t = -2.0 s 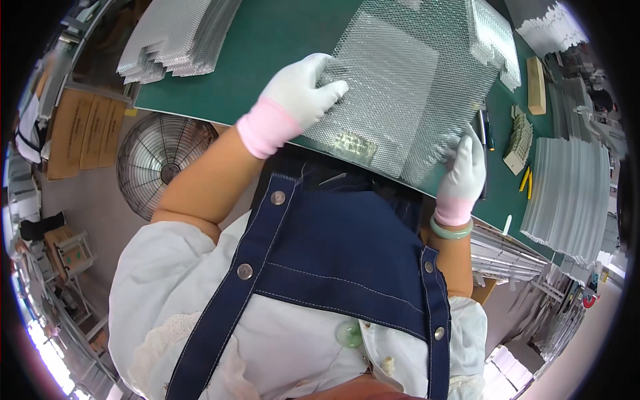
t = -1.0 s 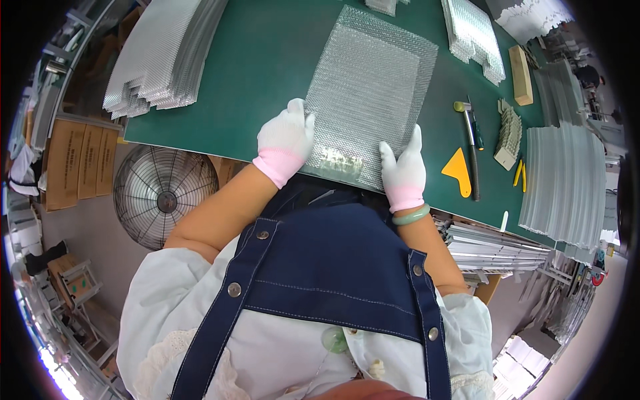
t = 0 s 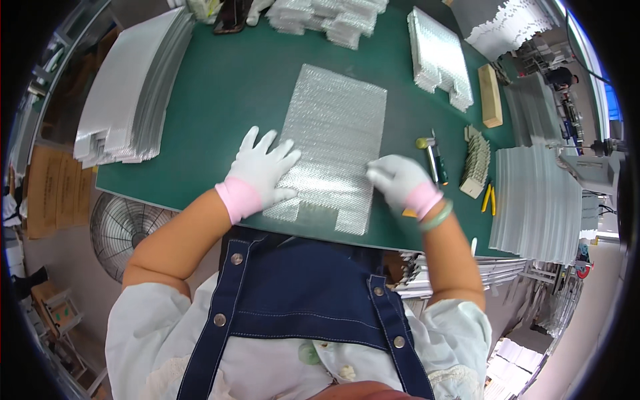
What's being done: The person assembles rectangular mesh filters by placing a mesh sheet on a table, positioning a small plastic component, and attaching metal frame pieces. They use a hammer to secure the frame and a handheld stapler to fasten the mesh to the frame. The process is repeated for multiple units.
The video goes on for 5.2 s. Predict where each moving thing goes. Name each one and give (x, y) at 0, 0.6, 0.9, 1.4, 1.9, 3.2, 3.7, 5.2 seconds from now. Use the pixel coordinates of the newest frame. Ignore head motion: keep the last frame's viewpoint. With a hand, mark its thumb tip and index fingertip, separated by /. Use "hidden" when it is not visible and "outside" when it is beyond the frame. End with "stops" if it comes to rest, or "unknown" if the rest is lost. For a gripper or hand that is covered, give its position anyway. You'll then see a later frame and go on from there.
notched metal mesh sheet: (330, 145) (333, 125) (333, 125) (333, 125) hidden hidden hidden hidden
notched metal mesh sheet: hidden (438, 42) (477, 34) (363, 86) (344, 146) (332, 155) (336, 150) (326, 179)
left hand: (289, 187)/(295, 152) (293, 197)/(293, 156) (294, 195)/(292, 155) (397, 168)/(390, 110) (297, 171)/(272, 138) (303, 173)/(273, 156) (302, 191)/(276, 156) (290, 222)/(297, 221)
right hand: (377, 162)/(380, 150) (431, 53)/(449, 62) (495, 41)/(514, 63) (400, 212)/(453, 165) (369, 193)/(404, 174) (348, 189)/(377, 174) (344, 198)/(366, 189) (328, 255)/(322, 246)

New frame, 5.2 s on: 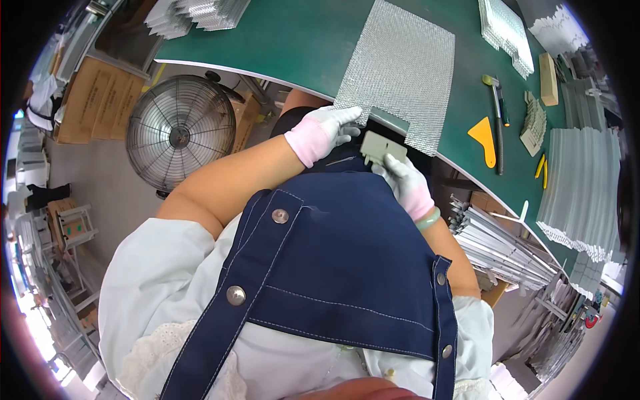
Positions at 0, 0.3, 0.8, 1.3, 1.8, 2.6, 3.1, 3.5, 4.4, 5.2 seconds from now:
notched metal mesh sheet: (399, 75) (397, 79) (397, 77) (398, 76) (407, 78) (405, 89) (407, 88) (422, 73) (409, 73) (409, 73)
gray-green plastic latch: (383, 149) (381, 142) (380, 135) (380, 135) (389, 137) (395, 149) (398, 144) (410, 124) hidden (383, 141)
bendable metal frame strip: hidden hidden hidden hidden hidden hidden hidden (480, 265) (469, 166) (386, 207)
left hand: (357, 109)/(362, 116) (355, 115)/(358, 118) (358, 113)/(367, 121) (362, 128)/(363, 139) (376, 102)/(364, 93) (397, 122)/(414, 107) (396, 123)/(415, 104) (379, 131)/(414, 107) (421, 76)/(456, 117) (359, 146)/(356, 137)
right hand: (389, 155)/(382, 148) (386, 150)/(381, 143) (384, 144)/(376, 143) (418, 139)/(404, 138) (395, 156)/(379, 163) (401, 150)/(386, 151) (397, 147)/(383, 145) (465, 252)/(458, 261) (501, 238)/(493, 227) (455, 186)/(479, 163)

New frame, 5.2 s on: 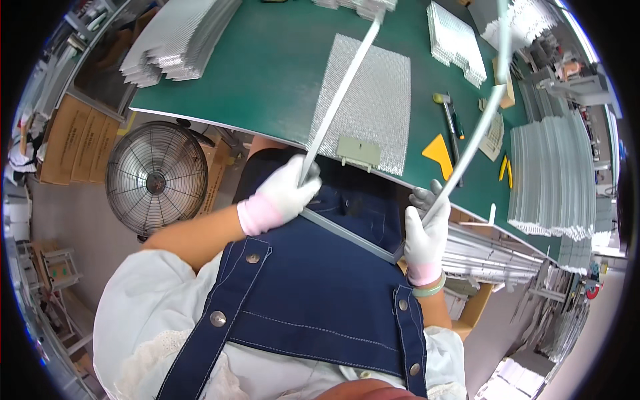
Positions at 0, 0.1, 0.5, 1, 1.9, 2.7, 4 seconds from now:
notched metal mesh sheet: (365, 102) (365, 102) (365, 102) (365, 102) (365, 102) (352, 125) (348, 124)
gray-green plastic latch: (358, 152) (358, 152) (358, 152) (358, 152) (358, 152) (339, 174) (341, 175)
bendable metal frame strip: (348, 235) (348, 215) (328, 207) (327, 208) (327, 211) (332, 203) (336, 202)
left hand: (317, 182)/(314, 174) (307, 156)/(308, 142) (294, 163)/(282, 165) (302, 170)/(298, 172) (288, 172)/(290, 175) (297, 157)/(307, 153) (299, 160)/(306, 154)
right hand: (412, 206)/(434, 181) (412, 180)/(426, 163) (384, 182)/(408, 170) (389, 195)/(388, 195) (381, 198)/(376, 203) (385, 185)/(384, 179) (386, 189)/(382, 188)

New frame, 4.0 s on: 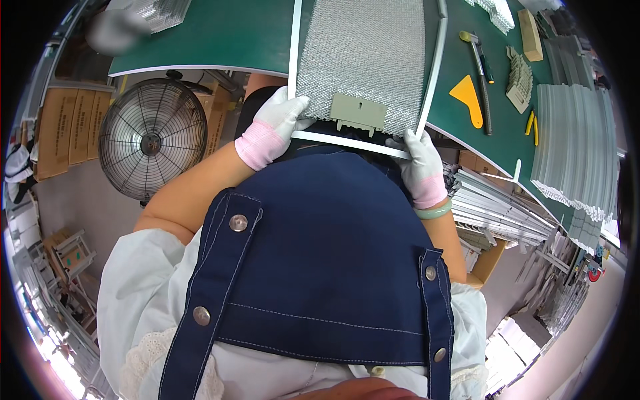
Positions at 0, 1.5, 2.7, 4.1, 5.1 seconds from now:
notched metal mesh sheet: (362, 55) (361, 73) (367, 68) (380, 65) (400, 30)
gray-green plastic latch: (358, 112) (360, 116) (361, 122) (358, 147) (351, 150)
bendable metal frame strip: (351, 143) (349, 133) (353, 137) (346, 161) (341, 161)
left hand: (305, 97)/(314, 90) (313, 88)/(320, 87) (320, 88)/(327, 88) (320, 72)/(324, 79) (340, 8)/outside
right hand: (408, 130)/(403, 127) (401, 123)/(389, 119) (410, 124)/(405, 120) (423, 120)/(413, 109) (436, 125)/(433, 102)

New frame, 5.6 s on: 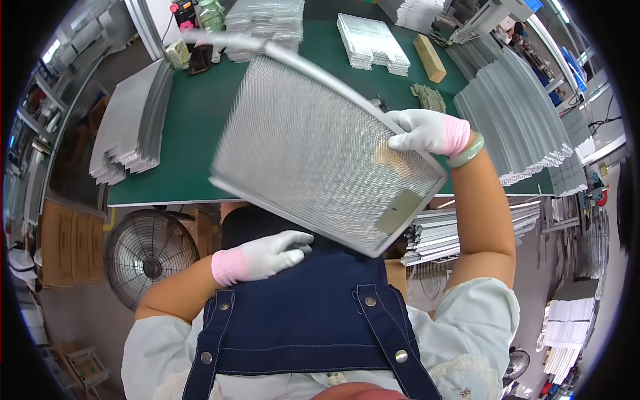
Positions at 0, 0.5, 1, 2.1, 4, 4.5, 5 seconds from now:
notched metal mesh sheet: (320, 155) (338, 208) (334, 214) (334, 210) (287, 229) (279, 228) (281, 225)
gray-green plastic latch: (398, 211) (408, 229) (403, 234) (402, 229) (205, 243) (202, 247) (210, 246)
bendable metal frame strip: (412, 216) (421, 231) (413, 240) (412, 236) (192, 253) (187, 256) (196, 252)
left hand: (301, 255)/(307, 240) (354, 166)/(350, 158) (362, 172)/(353, 165) (337, 159)/(324, 154) (302, 170)/(282, 161) (283, 164)/(269, 162) (303, 168)/(282, 164)
right hand: (388, 145)/(375, 136) (383, 181)/(379, 175) (365, 165)/(378, 171) (359, 164)/(372, 169) (319, 182)/(323, 156) (308, 162)/(315, 158) (329, 162)/(349, 156)

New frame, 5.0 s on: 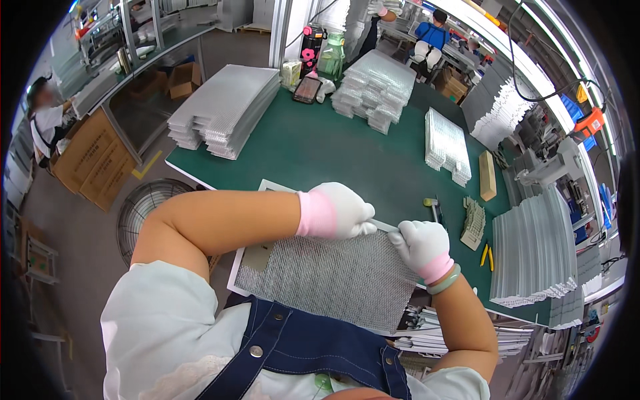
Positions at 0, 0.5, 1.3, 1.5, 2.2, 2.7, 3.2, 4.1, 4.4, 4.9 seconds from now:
notched metal mesh sheet: (328, 268) (330, 271) (330, 276) (339, 249) (419, 187) (380, 303) (423, 183) (363, 306) (368, 302) (356, 289)
gray-green plastic latch: (257, 254) (254, 254) (256, 252) (252, 245) (361, 230) (361, 237) (363, 233) (360, 240) (358, 234) (354, 230)
bendable metal frame strip: (241, 252) (236, 254) (239, 251) (240, 244) (353, 233) (361, 232) (359, 238) (358, 234) (358, 228) (353, 224)
yellow plastic scraper: (426, 246) (426, 246) (426, 246) (426, 246) (426, 246) (426, 246) (426, 246) (426, 246) (426, 246) (416, 273)
left hand: (371, 232)/(353, 220) (364, 229)/(349, 220) (374, 240)/(361, 235) (352, 207)/(344, 202) (365, 207)/(369, 201) (328, 235)/(335, 229) (338, 224)/(348, 209) (320, 230)/(328, 218) (325, 295)/(342, 293) (311, 313)/(331, 308)
right hand: (389, 236)/(405, 238) (397, 237)/(408, 246) (408, 253)/(405, 247) (446, 311)/(447, 282) (426, 229)/(431, 208) (388, 252)/(383, 241) (387, 246)/(390, 232) (389, 251)/(386, 247) (389, 250)/(386, 247) (418, 296)/(418, 280)

